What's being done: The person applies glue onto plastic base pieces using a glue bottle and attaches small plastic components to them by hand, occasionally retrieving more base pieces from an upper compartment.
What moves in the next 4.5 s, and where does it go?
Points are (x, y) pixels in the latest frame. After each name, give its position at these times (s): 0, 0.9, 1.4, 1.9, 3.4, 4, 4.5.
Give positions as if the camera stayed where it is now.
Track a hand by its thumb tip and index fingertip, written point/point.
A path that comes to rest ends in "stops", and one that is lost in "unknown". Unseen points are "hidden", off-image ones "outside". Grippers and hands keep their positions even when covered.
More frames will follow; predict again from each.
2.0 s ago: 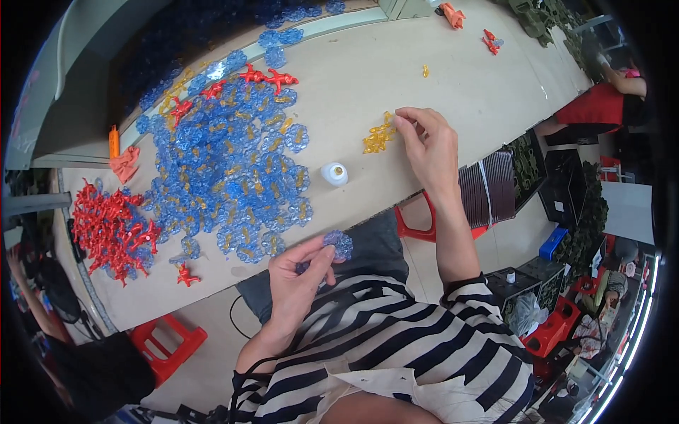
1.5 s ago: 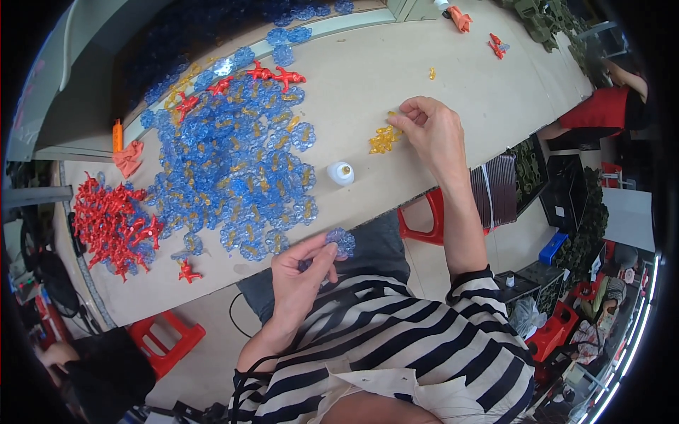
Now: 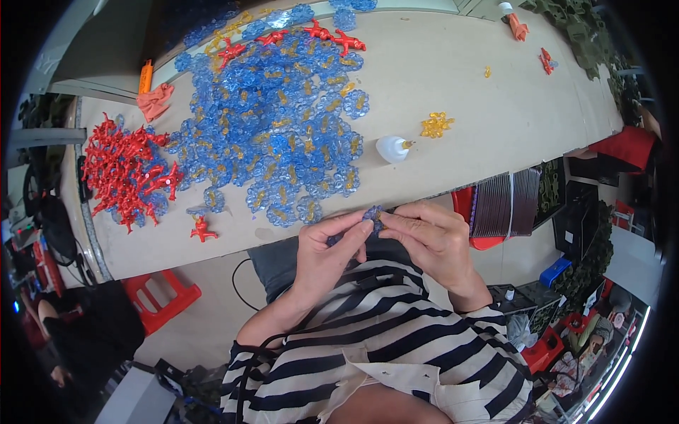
white glue bottle with yellow nozzle: (393, 148) (393, 148) (393, 148) (392, 149) (420, 219) (419, 239) (410, 239)
translucent blue plastic base: (372, 220) (370, 222) (370, 219) (359, 192) (375, 164) stops
translucent blue plastic base: hidden hidden hidden hidden (376, 235) (354, 216) (353, 215)
small yellow plastic component: (378, 216) (373, 219) (373, 219) hidden (375, 163) stops
left hand: (366, 226)/(372, 210) (364, 227)/(370, 217) (358, 223)/(365, 211) (362, 199)/(352, 185) (344, 224)/(348, 203) (340, 215)/(345, 213) (339, 215)/(343, 213)
right hand: (389, 234)/(388, 214) (380, 238)/(381, 221) (390, 231)/(390, 204) (385, 167)/(396, 131) (395, 228)/(404, 204) (400, 244)/(413, 214) (392, 246)/(404, 212)

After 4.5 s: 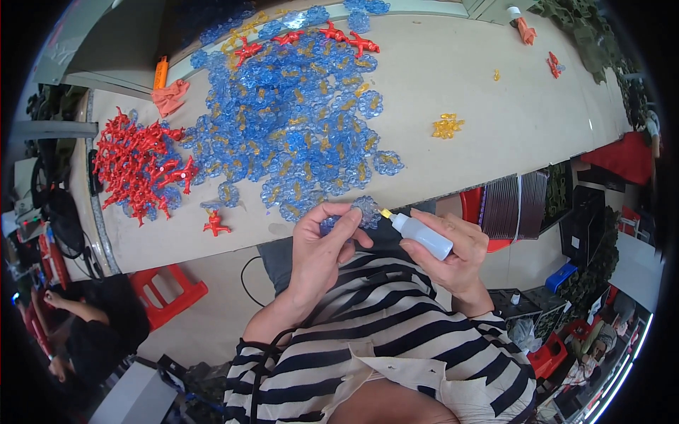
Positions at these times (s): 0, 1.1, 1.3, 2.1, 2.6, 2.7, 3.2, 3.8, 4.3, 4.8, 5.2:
white glue bottle with yellow nozzle: (421, 235) (416, 145) (411, 144) stops
translucent blue plastic base: (366, 212) (381, 222) (377, 222) (389, 215) stops
small yellow plastic component: hidden hidden hidden (401, 211) (390, 212) stops
left hand: (352, 212)/(356, 210) (369, 222)/(372, 207) (366, 224)/(369, 207) (376, 218)/(383, 206) (381, 222)/(386, 208) (379, 222)/(384, 210) (380, 225)/(388, 217) (382, 228)/(386, 219) (380, 222)/(386, 211) (379, 215)/(387, 210) (375, 214)/(384, 210)
right hand: (403, 243)/(416, 209) (410, 159)/(419, 134) (436, 156)/(440, 136) (409, 227)/(410, 212) (402, 228)/(398, 212) (402, 228)/(399, 211) (397, 235)/(399, 218) (401, 240)/(396, 222) (398, 238)/(397, 222) (403, 231)/(402, 212) (402, 229)/(399, 212)

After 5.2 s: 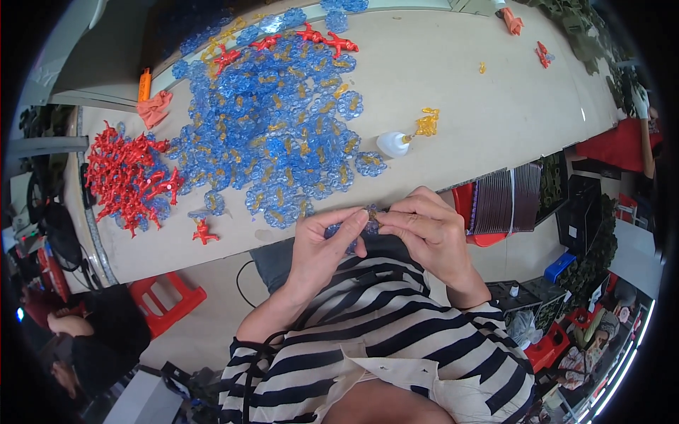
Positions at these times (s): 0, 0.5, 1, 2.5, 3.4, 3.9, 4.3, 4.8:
white glue bottle with yellow nozzle: (394, 144) (394, 144) (394, 144) (394, 144) (389, 225) (412, 219) (414, 221) (412, 238)
translucent blue plastic base: (370, 220) (370, 220) (369, 220) (241, 220) stops
translucent blue plastic base: hidden hidden hidden hidden (351, 236) (370, 226) (354, 219) (353, 216)
translucent blue plastic base: hidden hidden hidden hidden hidden (334, 228) (320, 230) (318, 230)
small yellow plastic component: (372, 215) (372, 215) (370, 214) (241, 219) stops
left hand: (360, 217)/(370, 212) (360, 218)/(368, 212) (359, 217)/(369, 213) (235, 227)/(231, 222) (363, 255)/(350, 216) (352, 233)/(354, 209) (338, 220)/(344, 210) (336, 220)/(343, 209)
right hand: (388, 231)/(384, 214) (389, 230)/(384, 217) (383, 233)/(380, 217) (411, 199)/(413, 187) (363, 242)/(374, 214) (387, 228)/(389, 206) (395, 230)/(407, 197) (395, 248)/(406, 215)

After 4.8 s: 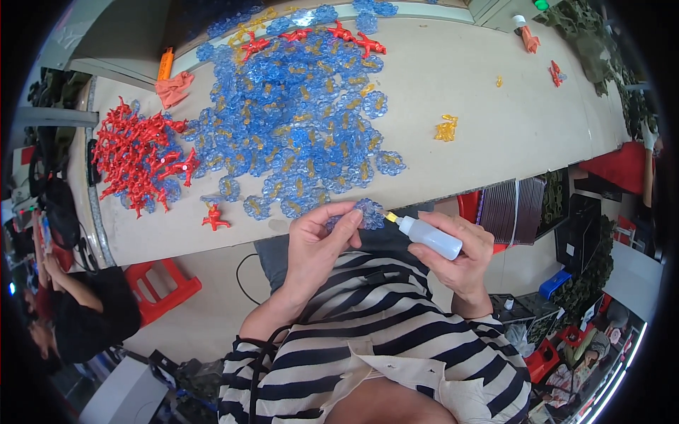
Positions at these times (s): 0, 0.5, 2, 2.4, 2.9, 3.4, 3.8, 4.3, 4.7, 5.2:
white glue bottle with yellow nozzle: (429, 236) (422, 239) (403, 134) stops
translucent blue plastic base: (369, 213) (369, 212) (376, 224) (380, 224) (379, 221) (381, 222) (382, 225) (379, 225) (378, 223) (381, 196)
translucent blue plastic base: (333, 224) (333, 222) (342, 225) (345, 227) (344, 228) (347, 229) (346, 233) (342, 235) (345, 234) (361, 235)
small yellow plastic component: (499, 81) (499, 81) (501, 80) (463, 152) (387, 219) (383, 218) (385, 220) (383, 222) (382, 220) (384, 195)
left hand: (353, 215)/(359, 205) (355, 215)/(359, 204) (362, 223)/(367, 212) (364, 223)/(370, 213) (367, 223)/(372, 212) (369, 225)/(376, 215) (372, 226)/(379, 216) (369, 227)/(376, 217) (370, 223)/(376, 213) (360, 208)/(371, 192)
right hand: (409, 246)/(423, 214) (405, 247)/(416, 214) (503, 85)/(506, 82) (471, 146)/(460, 138) (398, 235)/(397, 218) (392, 239)/(390, 221) (391, 243)/(391, 222) (391, 238)/(391, 221) (389, 235)/(391, 219) (399, 208)/(400, 194)

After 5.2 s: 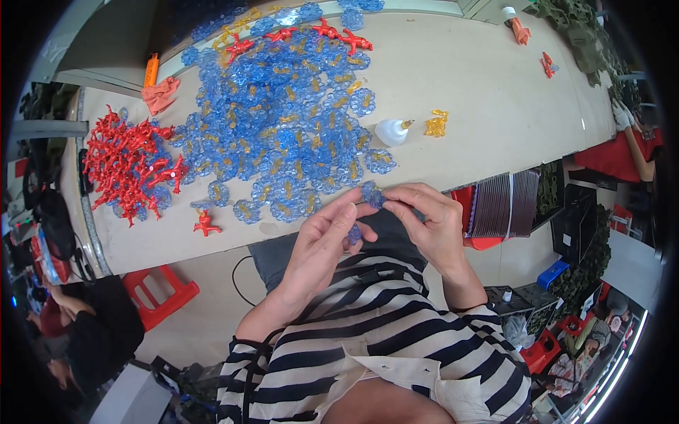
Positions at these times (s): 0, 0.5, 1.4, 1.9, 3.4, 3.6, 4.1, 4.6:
white glue bottle with yellow nozzle: (392, 131) (392, 131) (408, 239) hidden (396, 131) stops
translucent blue plastic base: (352, 235) (342, 230) (352, 219) (353, 219) (361, 227) stops
small yellow plastic component: hidden hidden hidden hidden (423, 139) (422, 140) (404, 172) (381, 211)
left hand: (350, 208)/(361, 191) (344, 230)/(355, 204) (343, 225)/(352, 196) (345, 227)/(351, 197) (353, 231)/(363, 209) stops
right hand: (391, 206)/(391, 192) (394, 152)/(408, 122) (394, 246)/(402, 214) unknown

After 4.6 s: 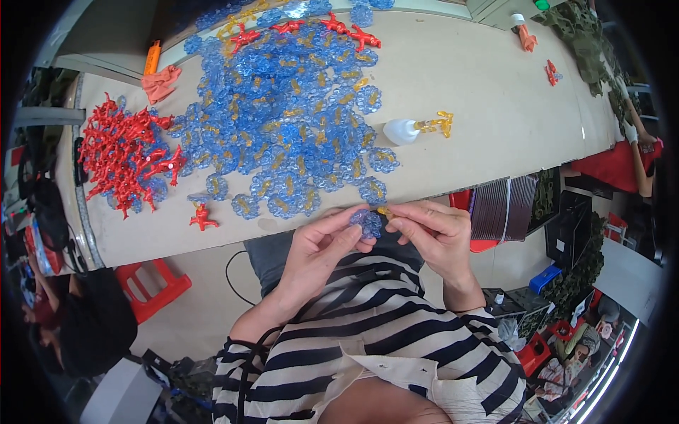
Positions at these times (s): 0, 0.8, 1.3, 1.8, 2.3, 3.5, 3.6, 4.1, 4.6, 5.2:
white glue bottle with yellow nozzle: (402, 130) (402, 130) (402, 130) (402, 130) (402, 130) (429, 130) (433, 135) (445, 142) (472, 160) (425, 209)
translucent blue plastic base: (366, 224) (367, 218) (364, 223) (359, 223) (362, 223) (376, 191) stops
small yellow plastic component: (383, 211) (371, 216) (367, 221) (362, 221) (365, 221) (376, 191) stops
bunch of translucent blue plastic bases: hidden hidden hidden hidden hidden (212, 18) (235, 13) (266, 15) (286, 11) (355, 219)
left hand: (357, 228)/(368, 207) (360, 230)/(369, 204) (359, 232)/(369, 211) (357, 231)/(367, 213) (358, 230)/(370, 212) (219, 12)/(212, 3) (235, 7)/outside (274, 21)/outside (286, 23)/(294, 5) (336, 228)/(331, 195)
right hand: (396, 224)/(391, 206) (382, 228)/(384, 212) (383, 238)/(380, 220) (375, 237)/(374, 219) (377, 238)/(376, 220) (426, 144)/(440, 128) (430, 149)/(443, 133) (439, 156)/(453, 138) (451, 169)/(467, 147) (393, 219)/(407, 194)

